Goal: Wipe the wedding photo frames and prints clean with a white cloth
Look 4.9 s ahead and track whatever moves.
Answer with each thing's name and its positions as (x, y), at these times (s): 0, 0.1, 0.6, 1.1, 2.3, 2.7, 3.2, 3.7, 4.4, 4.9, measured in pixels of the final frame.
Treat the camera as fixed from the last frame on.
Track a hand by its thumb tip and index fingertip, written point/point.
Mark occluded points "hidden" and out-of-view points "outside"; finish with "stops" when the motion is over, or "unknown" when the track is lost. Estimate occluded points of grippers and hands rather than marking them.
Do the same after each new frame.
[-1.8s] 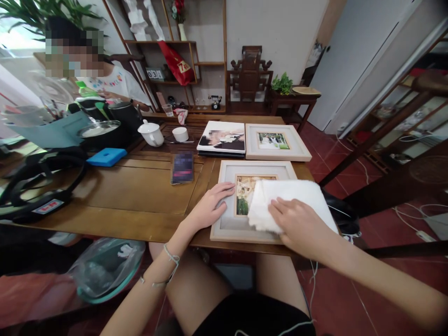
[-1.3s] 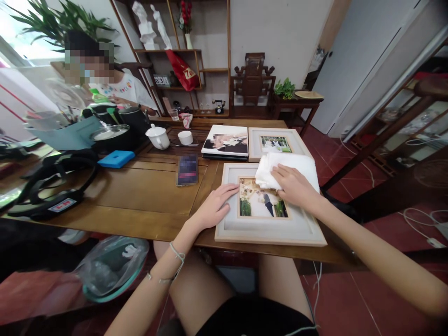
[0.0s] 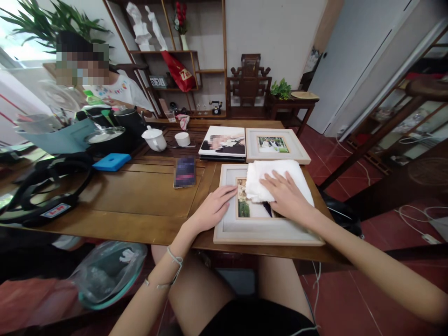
white cloth: (278, 182) (276, 190) (275, 199) (274, 223) (289, 185) (275, 200) (258, 219) (309, 210) (295, 197) (288, 222)
right hand: (275, 198)/(261, 181) (270, 204)/(259, 189) (274, 216)/(259, 201) (268, 247)/(251, 223) (285, 200)/(276, 192) (275, 215)/(267, 209) (246, 241)/(241, 236) (305, 225)/(293, 220) (293, 210)/(282, 204) (289, 235)/(265, 221)

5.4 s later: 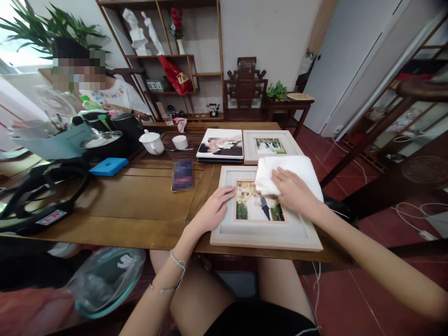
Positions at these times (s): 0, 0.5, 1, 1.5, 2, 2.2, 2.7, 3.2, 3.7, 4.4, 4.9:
white cloth: (288, 177) (289, 176) (237, 172) (292, 171) (276, 210) (281, 173) (271, 228) (284, 172) (273, 200) (275, 219) (248, 168)
right hand: (283, 191)/(272, 178) (285, 188)/(278, 184) (235, 182)/(228, 177) (288, 181)/(281, 176) (278, 226)/(266, 219) (275, 186)/(267, 170) (277, 252)/(249, 225) (278, 186)/(268, 169) (275, 220)/(257, 196) (276, 236)/(260, 228) (246, 182)/(236, 176)

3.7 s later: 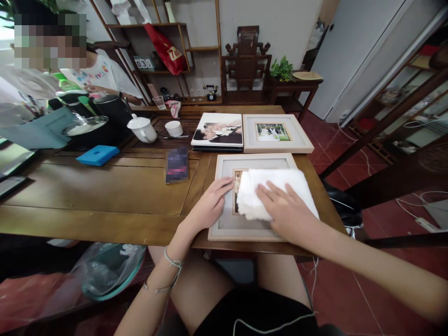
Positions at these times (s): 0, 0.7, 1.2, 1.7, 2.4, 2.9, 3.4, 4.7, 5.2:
white cloth: (275, 194) (277, 215) (248, 158) (295, 161) (273, 216) (277, 169) (275, 183) (264, 212) (295, 222)
right hand: (278, 215)/(258, 190) (278, 234)/(260, 225) (246, 173)/(235, 167) (292, 173)/(277, 172) (286, 238)/(251, 214) (276, 186)/(258, 169) (285, 200)/(258, 185) (260, 233)/(239, 208) (288, 239)/(266, 216)

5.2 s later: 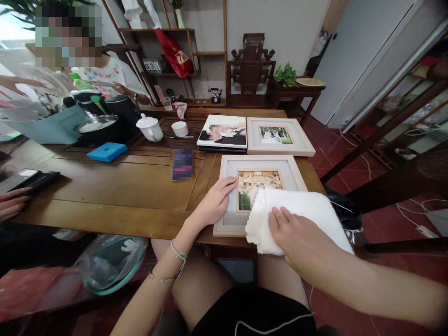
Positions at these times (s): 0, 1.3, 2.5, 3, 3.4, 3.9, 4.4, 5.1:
white cloth: (295, 220) (275, 221) (279, 160) (288, 206) (248, 151) (261, 166) (274, 181) (268, 173)
right hand: (289, 236)/(268, 214) (276, 249)/(249, 220) (273, 173)/(266, 158) (300, 219)/(271, 215) (260, 166)/(244, 158) unknown

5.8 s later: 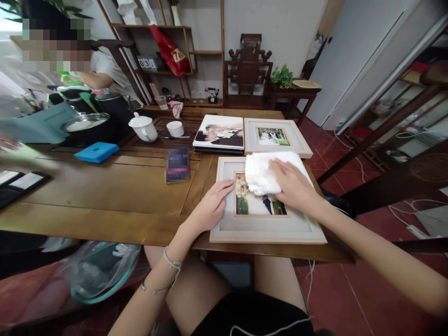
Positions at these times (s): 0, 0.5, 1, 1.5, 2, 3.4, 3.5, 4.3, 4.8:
white cloth: (277, 174) (276, 229) (292, 165) (296, 201) (285, 217) (293, 184) (296, 201) (282, 173) (282, 198)
right hand: (277, 190)/(266, 169) (288, 246)/(250, 222) (284, 180)/(274, 162) (310, 224)/(279, 207) (298, 235)/(267, 214) (285, 197)/(271, 176) (293, 222)/(272, 197) (285, 191)/(265, 171) (289, 220)/(263, 196)

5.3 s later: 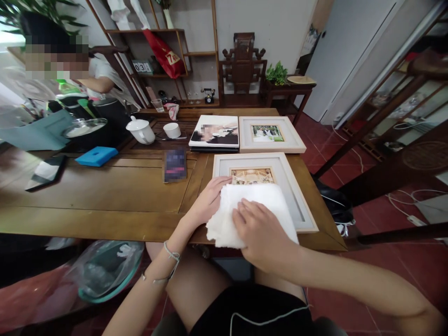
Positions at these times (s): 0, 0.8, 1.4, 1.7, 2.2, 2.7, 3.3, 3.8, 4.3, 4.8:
white cloth: (252, 215) (291, 186) (235, 166) (271, 164) (273, 154) (256, 161) (263, 197) (260, 188) (274, 164) (270, 214)
right hand: (244, 238)/(233, 213) (295, 202)/(272, 181) (234, 177)/(222, 173) (271, 176)/(256, 172) (269, 166)/(257, 156) (260, 175)/(242, 166) (269, 212)/(250, 202) (252, 206)/(241, 189) (268, 177)/(257, 167) (273, 233)/(245, 213)

